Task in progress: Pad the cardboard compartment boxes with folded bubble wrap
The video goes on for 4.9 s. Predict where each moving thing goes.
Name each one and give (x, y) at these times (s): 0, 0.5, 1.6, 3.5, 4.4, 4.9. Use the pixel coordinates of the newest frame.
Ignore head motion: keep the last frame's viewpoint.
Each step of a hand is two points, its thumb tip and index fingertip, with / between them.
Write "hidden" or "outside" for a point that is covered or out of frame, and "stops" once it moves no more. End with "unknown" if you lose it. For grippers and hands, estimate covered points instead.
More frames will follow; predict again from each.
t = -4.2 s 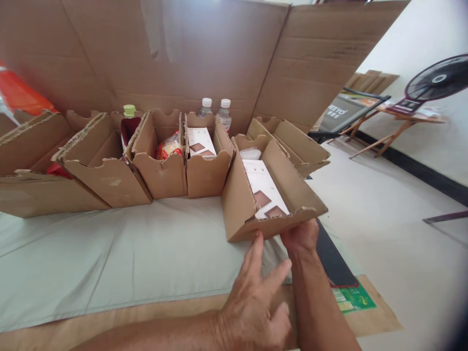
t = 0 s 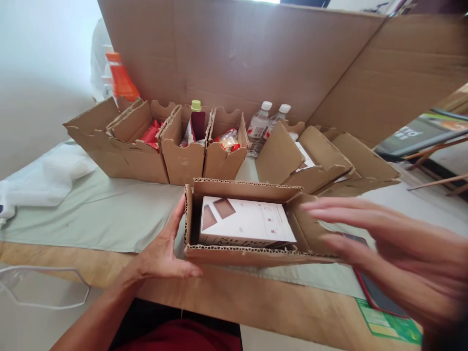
cardboard compartment box with white carton: (252, 224) (245, 222) (295, 207) (288, 196) stops
white product carton: (245, 222) (246, 224) (293, 191) (289, 184) stops
bubble wrap strip: (51, 174) (51, 174) (51, 174) outside (182, 228) (181, 229)
left hand: (201, 273)/(185, 195) (205, 257)/(188, 190) (253, 219)/(240, 172) (83, 202)/(85, 196) (143, 224)/(140, 211) (139, 225)/(136, 226)
right hand: (326, 231)/(313, 213) (261, 232)/(233, 217) (317, 232)/(322, 229) unknown

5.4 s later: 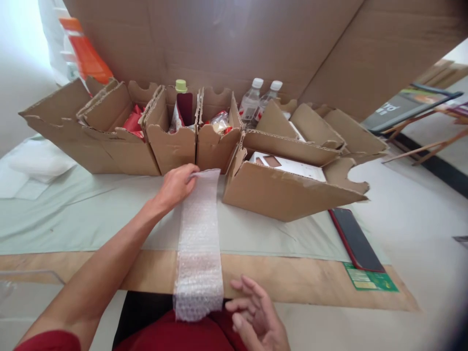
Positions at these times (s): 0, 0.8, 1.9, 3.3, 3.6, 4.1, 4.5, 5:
bubble wrap strip: (199, 244) (192, 238) (194, 214) (194, 228) (193, 223) (195, 226) (193, 244) (241, 243)
left hand: (190, 178)/(195, 173) (172, 261)/(189, 249) (182, 255)/(182, 237) (183, 255)/(190, 230) (182, 228)/(182, 212) (173, 242)/(163, 218) (190, 244)/(178, 221) (222, 231)/(212, 193)
right hand: (241, 308)/(242, 280) (214, 287)/(199, 284) (210, 254)/(200, 248) (210, 251)/(203, 241) (210, 246)/(207, 226) (207, 239)/(202, 227) (206, 252)/(203, 248) (259, 252)/(251, 242)

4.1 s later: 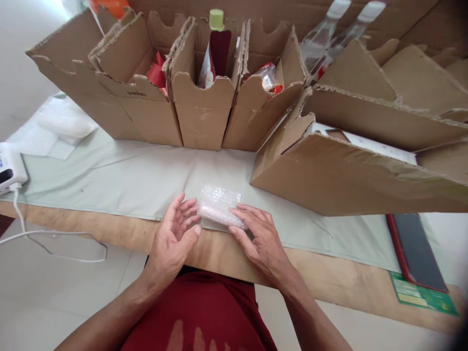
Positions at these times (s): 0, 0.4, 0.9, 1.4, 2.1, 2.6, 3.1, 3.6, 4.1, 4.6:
cardboard compartment box with white carton: (358, 156) (358, 156) (358, 156) (370, 175) (362, 177) (378, 175) (346, 212) (359, 216) (327, 185) (360, 168)
white product carton: (362, 142) (362, 142) (362, 142) (362, 142) (362, 142) (362, 142) (338, 208) (343, 207) (311, 169) (328, 151)
bubble wrap strip: (221, 210) (218, 229) (276, 239) (442, 131) (315, 143) (320, 135) (251, 179) (252, 182) (267, 205) (293, 191)
left hand: (197, 224)/(185, 196) (216, 230)/(201, 201) (262, 225)/(252, 176) (304, 169)/(322, 166) (306, 173)/(324, 169) (287, 182)/(282, 134) (250, 221)/(238, 177) (250, 229)/(241, 184) (267, 280)/(287, 250) (287, 276)/(322, 240)
right hand: (233, 225)/(228, 211) (232, 240)/(228, 234) (304, 254)/(293, 240) outside/(457, 124) (317, 124)/(306, 121) outside (354, 249)/(364, 229) (359, 248)/(364, 231) (356, 171)/(355, 144) (385, 168)/(354, 147)

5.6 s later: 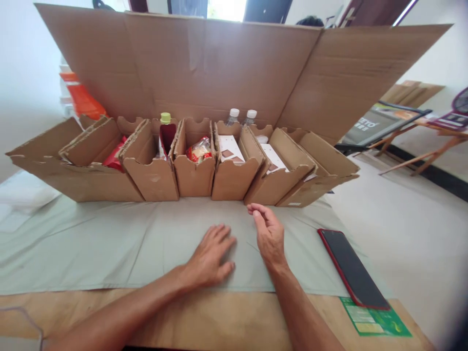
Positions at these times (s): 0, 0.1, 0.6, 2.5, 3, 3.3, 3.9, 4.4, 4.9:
cardboard compartment box with snack packets: (195, 160) (195, 160) (189, 163) (261, 200) stops
bubble wrap strip: (29, 193) (29, 193) (29, 193) (29, 193) (29, 193) (29, 193) (77, 239) (177, 268) (193, 295)
left hand: (229, 266)/(236, 239) (219, 312)/(233, 282) (192, 310)/(205, 290) (209, 252)/(204, 219) (91, 239)/(100, 223) (39, 195)/(16, 182) (35, 240)/(49, 231) (107, 259)/(110, 238) (151, 259)/(156, 265)
right hand: (253, 209)/(248, 206) (235, 203)/(231, 193) (200, 174)/(196, 176) unknown

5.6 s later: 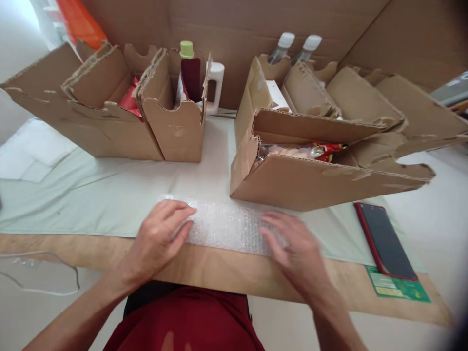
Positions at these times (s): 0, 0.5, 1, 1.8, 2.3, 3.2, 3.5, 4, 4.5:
bubble wrap strip: (223, 226) (220, 222) (222, 227) (226, 234) (211, 249) (202, 220) (202, 214) (203, 224) (201, 228)
left hand: (185, 216)/(195, 209) (179, 219)/(188, 215) (164, 221)/(162, 214) (190, 190)/(205, 177) (193, 278)/(208, 271) (187, 257)/(197, 243) (189, 234)/(193, 221) (188, 231)/(191, 218) (189, 227)/(192, 214)
right hand: (263, 227)/(257, 220) (267, 244)/(259, 229) (275, 225)/(278, 222) (240, 288)/(250, 246) (239, 292)/(249, 249) (223, 252)/(213, 245) (220, 249)/(210, 241) (218, 248)/(211, 234) (215, 245)/(210, 229)

